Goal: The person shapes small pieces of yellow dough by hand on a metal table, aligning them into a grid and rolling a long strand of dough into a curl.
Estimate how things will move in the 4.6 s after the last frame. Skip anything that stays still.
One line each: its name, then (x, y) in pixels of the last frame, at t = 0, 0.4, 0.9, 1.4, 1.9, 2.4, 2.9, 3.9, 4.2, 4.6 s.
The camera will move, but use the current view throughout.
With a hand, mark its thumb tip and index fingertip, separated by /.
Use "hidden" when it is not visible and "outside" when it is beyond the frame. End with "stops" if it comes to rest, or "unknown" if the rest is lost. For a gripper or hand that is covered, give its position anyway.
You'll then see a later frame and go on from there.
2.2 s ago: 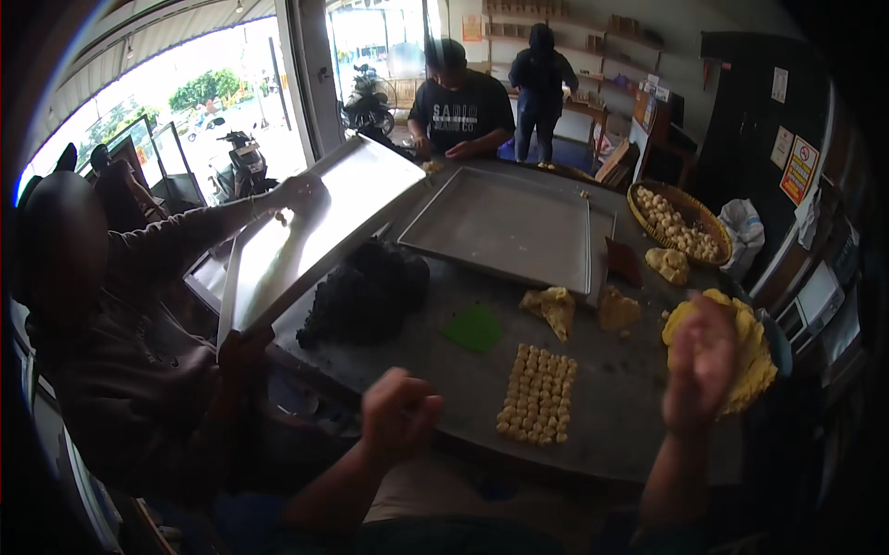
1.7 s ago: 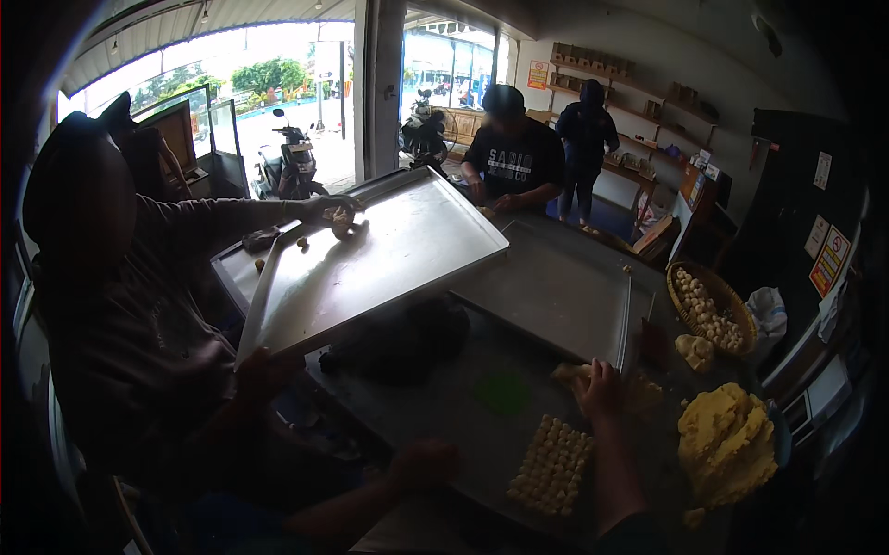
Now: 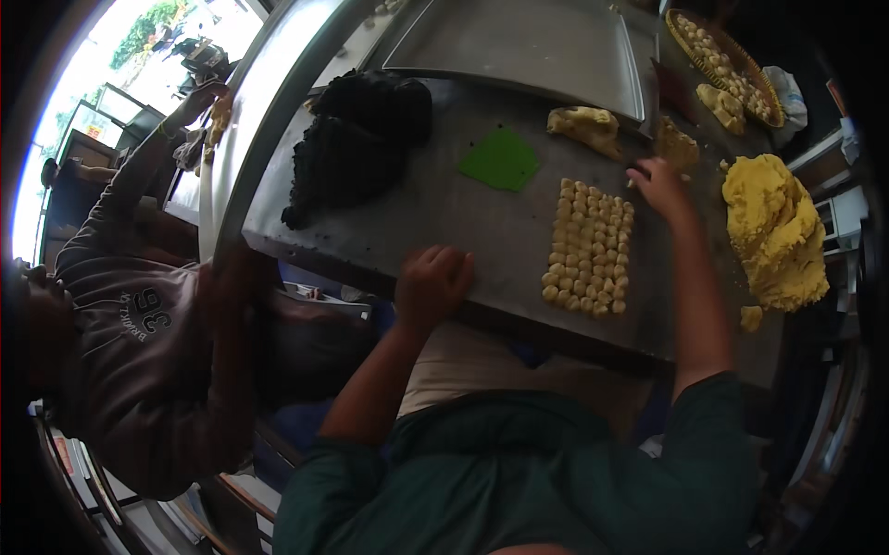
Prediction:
pale yellow dough lump: (586, 128) (581, 126) (608, 122) (602, 83) (585, 132) (590, 133) (602, 150) stops
yellow dough strand: hidden hidden hidden hidden hidden hidden hidden (652, 216) (688, 239) (663, 287)
right hand: (630, 171)/(632, 151) (608, 107)/(609, 104) (556, 134)/(558, 129) (643, 61)/(633, 50) (607, 144)/(623, 126) (614, 148)/(614, 148) (613, 165)/(623, 164) (665, 213)/(663, 197) (703, 237)/(702, 223) (659, 294)/(673, 269)

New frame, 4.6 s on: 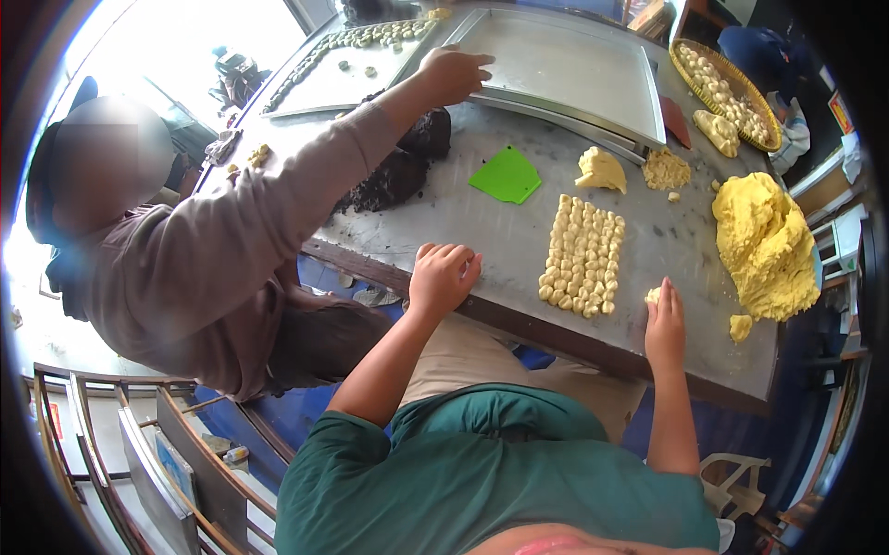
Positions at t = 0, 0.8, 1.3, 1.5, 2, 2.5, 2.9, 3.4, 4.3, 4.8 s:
yellow dough strand: (654, 297) (658, 273) (659, 259) (670, 283) (677, 279) (674, 287) (663, 313) (666, 305) (669, 274) (669, 290)
left hand: (478, 256)/(471, 262) (470, 263)/(462, 271) (470, 264)/(461, 270) (464, 264)/(455, 270) (463, 261)/(455, 268) (463, 267)/(457, 271) (465, 265)/(457, 271) (474, 262)/(465, 268) (467, 258)/(459, 265) (467, 257)/(459, 263)
right hand: (650, 304)/(664, 281) (643, 266)/(670, 237) (658, 238)/(695, 215) (638, 271)/(665, 240) (653, 233)/(690, 212) (647, 252)/(687, 228) (627, 310)/(659, 279) (640, 282)/(668, 253) (678, 256)/(709, 231) (686, 261)/(720, 246)

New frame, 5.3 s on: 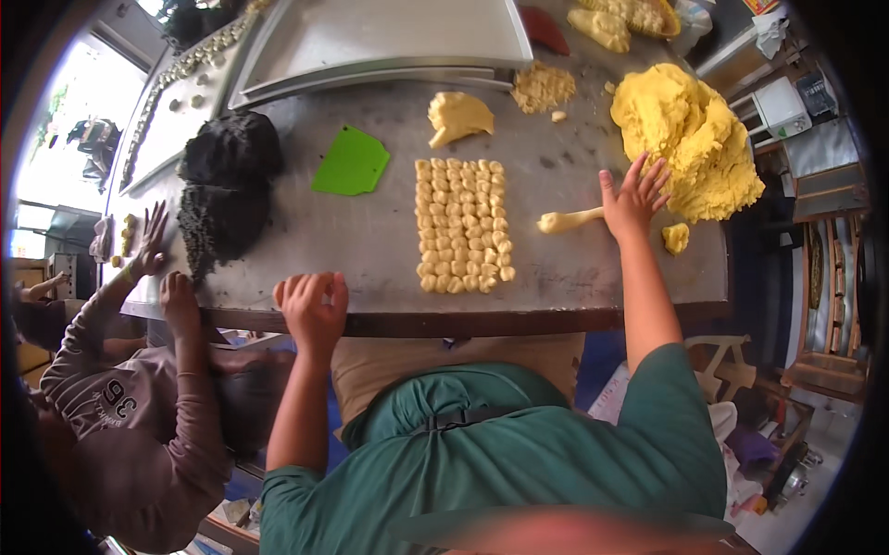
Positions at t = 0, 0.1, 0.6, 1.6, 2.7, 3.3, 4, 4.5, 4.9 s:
yellow dough strand: (583, 216) (577, 213) (581, 216) (580, 167) (544, 224) (549, 196) (534, 230) (556, 233) (544, 245)
left hand: (338, 280)/(334, 289) (339, 275)/(334, 284) (342, 271)/(337, 281) (338, 268)/(334, 276) (343, 275)/(339, 285) (346, 269)/(340, 277) (336, 271)/(331, 278) (337, 269)/(331, 275) (335, 263)/(332, 268)
right hand: (596, 183)/(638, 159) (594, 194)/(634, 170) (605, 180)/(637, 161) (571, 185)/(576, 159) (556, 254)/(579, 212) (572, 212)/(598, 187) (564, 231)/(598, 201) (588, 258)/(616, 227) (579, 205)/(579, 194)

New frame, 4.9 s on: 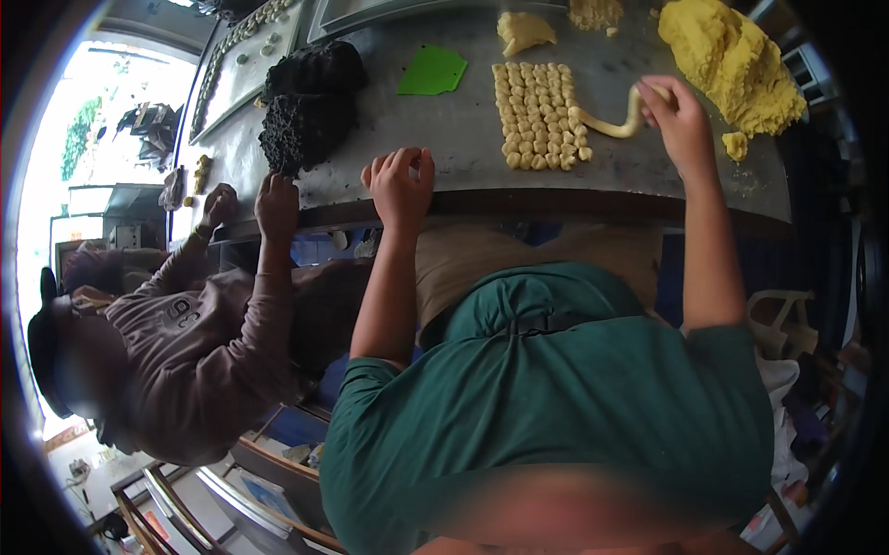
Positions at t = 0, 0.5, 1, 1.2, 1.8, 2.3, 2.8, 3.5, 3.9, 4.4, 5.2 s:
yellow dough strand: (620, 129) (478, 132) (473, 130) (475, 130) (472, 130) (474, 131) (472, 127) (480, 128) (480, 130) (475, 126) (475, 125)
left hand: (425, 152)/(421, 158) (536, 193)/(528, 164) (543, 180)/(541, 162) (542, 180)/(540, 167) (547, 172)/(536, 160) (538, 177)/(531, 140) (534, 175)/(533, 163) (545, 182)/(545, 168) (544, 182)/(545, 170) (541, 173)/(536, 151) (546, 177)/(541, 165)
right hand: (645, 89)/(643, 85) (547, 176)/(549, 170) (548, 169)/(547, 153) (550, 168)/(550, 156) (583, 72)/(579, 63) (544, 169)/(547, 161) (543, 168)/(543, 155) (597, 87)/(593, 77) (586, 85)/(581, 71) (543, 165)/(543, 159) (560, 155)/(556, 145)

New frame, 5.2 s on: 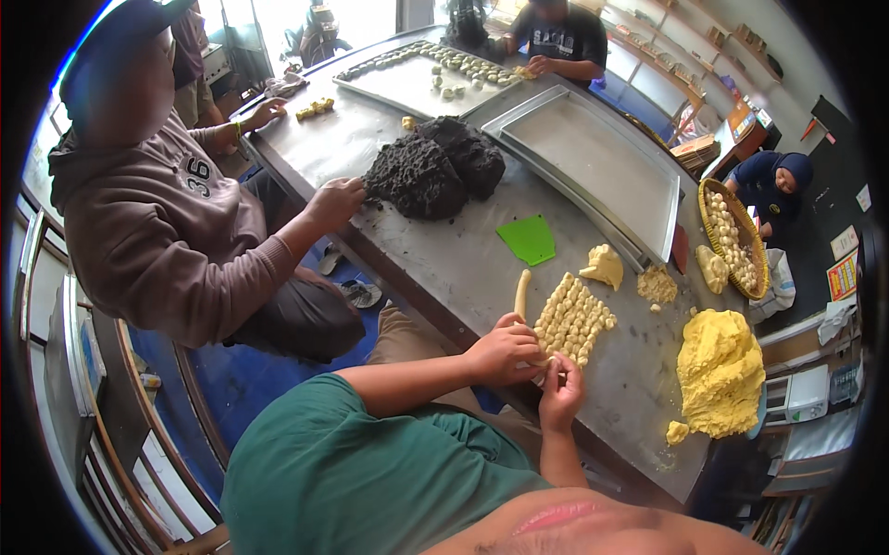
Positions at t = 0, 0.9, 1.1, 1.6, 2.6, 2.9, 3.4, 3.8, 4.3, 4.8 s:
right hand: (555, 364)/(557, 355) (593, 349)/(599, 337) (549, 358)/(552, 351) (546, 354)/(549, 347) (542, 359)/(548, 354) (541, 363)/(547, 355) (600, 348)/(602, 338) (570, 357)/(579, 347) (541, 358)/(544, 352) (596, 359)/(602, 348)

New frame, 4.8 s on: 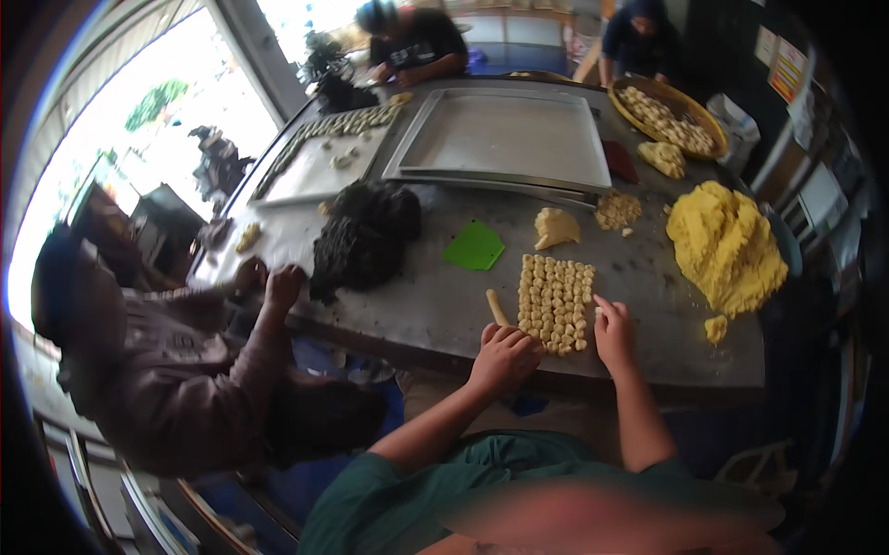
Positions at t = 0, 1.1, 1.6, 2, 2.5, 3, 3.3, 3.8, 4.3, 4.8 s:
right hand: (594, 315)/(594, 302) (534, 350)/(534, 340) (597, 319)/(598, 303) (575, 330)/(577, 314) (536, 349)/(535, 337) (595, 326)/(592, 314) (589, 332)/(587, 317) (548, 357)/(555, 342) (535, 348)/(536, 336) (575, 338)/(575, 331)

